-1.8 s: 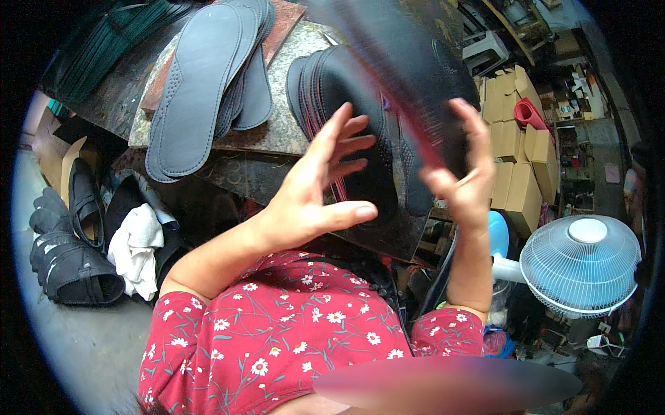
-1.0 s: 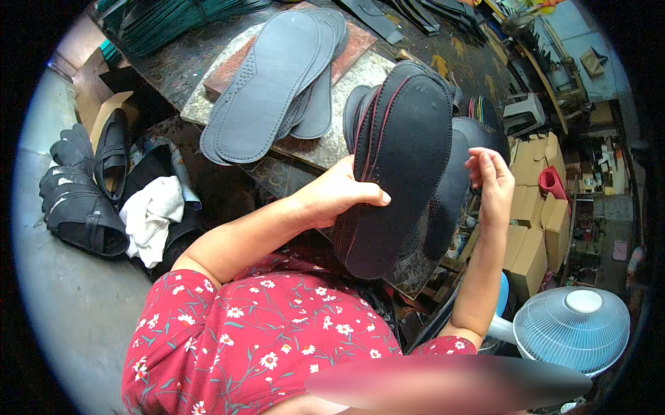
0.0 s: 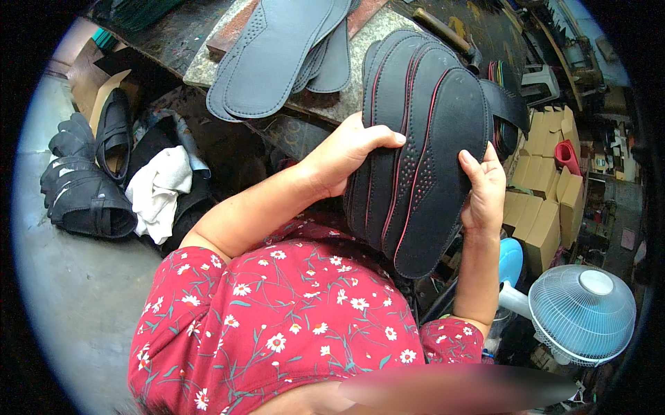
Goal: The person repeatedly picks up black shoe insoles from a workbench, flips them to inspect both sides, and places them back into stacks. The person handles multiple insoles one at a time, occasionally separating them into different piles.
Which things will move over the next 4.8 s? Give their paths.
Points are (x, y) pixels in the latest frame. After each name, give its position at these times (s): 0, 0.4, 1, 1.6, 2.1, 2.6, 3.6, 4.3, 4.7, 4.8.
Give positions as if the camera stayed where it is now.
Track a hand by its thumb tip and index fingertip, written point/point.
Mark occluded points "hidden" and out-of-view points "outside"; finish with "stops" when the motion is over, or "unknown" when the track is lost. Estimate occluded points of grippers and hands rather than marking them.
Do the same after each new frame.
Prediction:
small bunch of red-edged black insoles: (426, 156) (425, 153) (423, 168) (374, 142) (380, 143) (422, 155) (439, 166) (475, 143) (468, 181) (468, 181)
left hand: (404, 138)/(414, 127) (404, 147)/(412, 127) (398, 131)/(409, 132) (367, 130)/(376, 122) (374, 131)/(386, 124) (410, 141)/(422, 134) (408, 114)/(409, 121) (450, 157)/(449, 115) (409, 171)/(433, 159) (407, 173)/(430, 164)
right hand: (461, 154)/(465, 129) (476, 165)/(482, 143) (482, 175)/(484, 156) (477, 168)/(495, 159) (487, 184)/(510, 158) (504, 187)/(512, 154) (484, 176)/(488, 152) (487, 189)/(507, 155) (479, 176)/(490, 166) (512, 153)/(509, 153)

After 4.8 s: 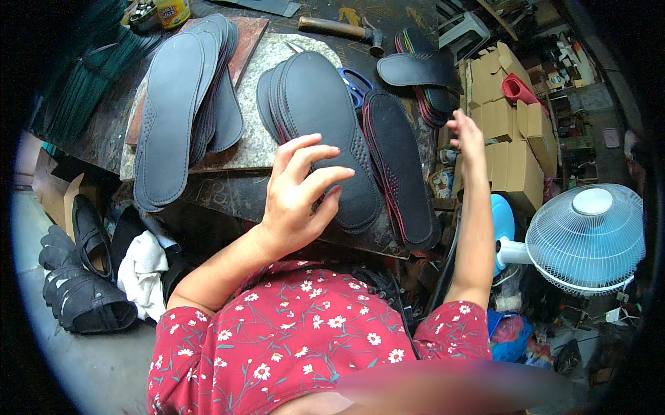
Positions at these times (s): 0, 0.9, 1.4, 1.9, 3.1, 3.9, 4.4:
bunch of yellow-edged black insoles: (416, 71) (436, 63) (387, 110) (348, 151) (341, 147) stops
left hand: (331, 188)/(346, 171) (298, 188)/(310, 171) (373, 172)/(398, 133) (357, 168)/(371, 148) (315, 145)/(327, 128) (323, 146)/(332, 127) (305, 133)/(324, 127)
right hand: (451, 115)/(451, 115) (477, 64)/(476, 60) (462, 78)/(454, 61) (390, 134)/(398, 95) (414, 123)/(408, 106) (407, 125)/(407, 100) (409, 123)/(409, 99)

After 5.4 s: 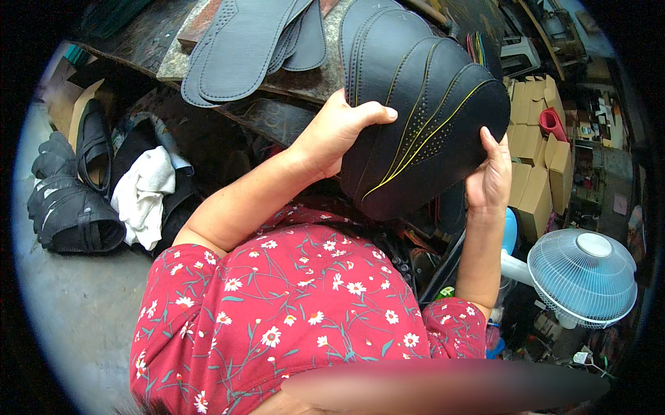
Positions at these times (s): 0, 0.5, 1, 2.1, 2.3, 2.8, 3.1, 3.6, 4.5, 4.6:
small bunch of red-edged black insoles: hidden hidden hidden hidden (454, 152) (454, 152) (454, 152) (455, 159) (515, 114) (528, 99)
bunch of yellow-edged black insoles: (421, 116) (420, 126) (425, 121) (422, 155) (517, 137) (529, 93) (488, 80) stops
left hand: (394, 112)/(400, 96) (404, 117)/(410, 98) (391, 80)/(420, 95) (437, 96)/(418, 29) (383, 101)/(375, 35) (356, 121)/(380, 104) (356, 120)/(380, 100) (373, 132)/(390, 105) stops
right hand: (484, 131)/(489, 109) (511, 144)/(508, 124) (490, 141)/(489, 120) (446, 203)/(460, 137) (516, 175)/(531, 130) (537, 86)/(534, 75) (508, 82)/(526, 79) (450, 198)/(477, 169) (519, 137)/(519, 123) (536, 114)/(532, 107)

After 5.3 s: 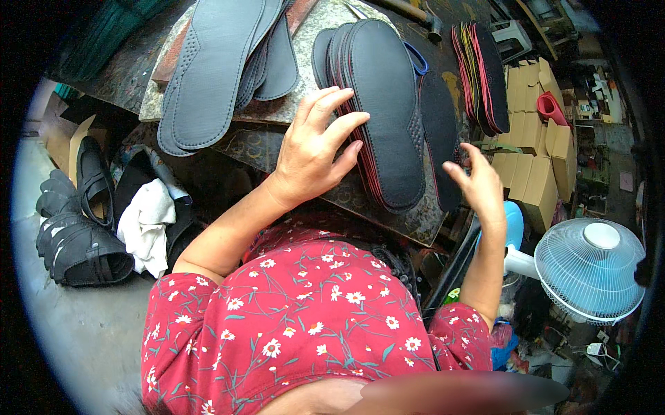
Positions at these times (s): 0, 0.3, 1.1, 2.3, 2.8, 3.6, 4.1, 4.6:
single dark grey insole: (442, 140) (450, 135) (500, 87) (494, 72) stops
thick stack of red-edged black insoles: (377, 114) (377, 114) (377, 114) (393, 111) (399, 111) (396, 131) stops
stack of large grey insoles: (221, 64) (221, 64) (221, 64) (221, 64) (221, 64) (254, 30) (253, 26) (267, 39)
left hand: (352, 142)/(366, 116) (353, 143)/(363, 117) (352, 142)/(364, 117) (384, 175)/(378, 114) (373, 167)/(358, 106) (240, 41)/(218, 28) (228, 42)/(223, 26) (238, 29)/(205, 25)
right hand: (447, 165)/(466, 147) (460, 162)/(473, 133) (521, 111)/(520, 93) (425, 119)/(423, 104) (429, 126)/(434, 111) (292, 11)/(301, 9) (263, 26)/outside (283, 34)/(323, 8)

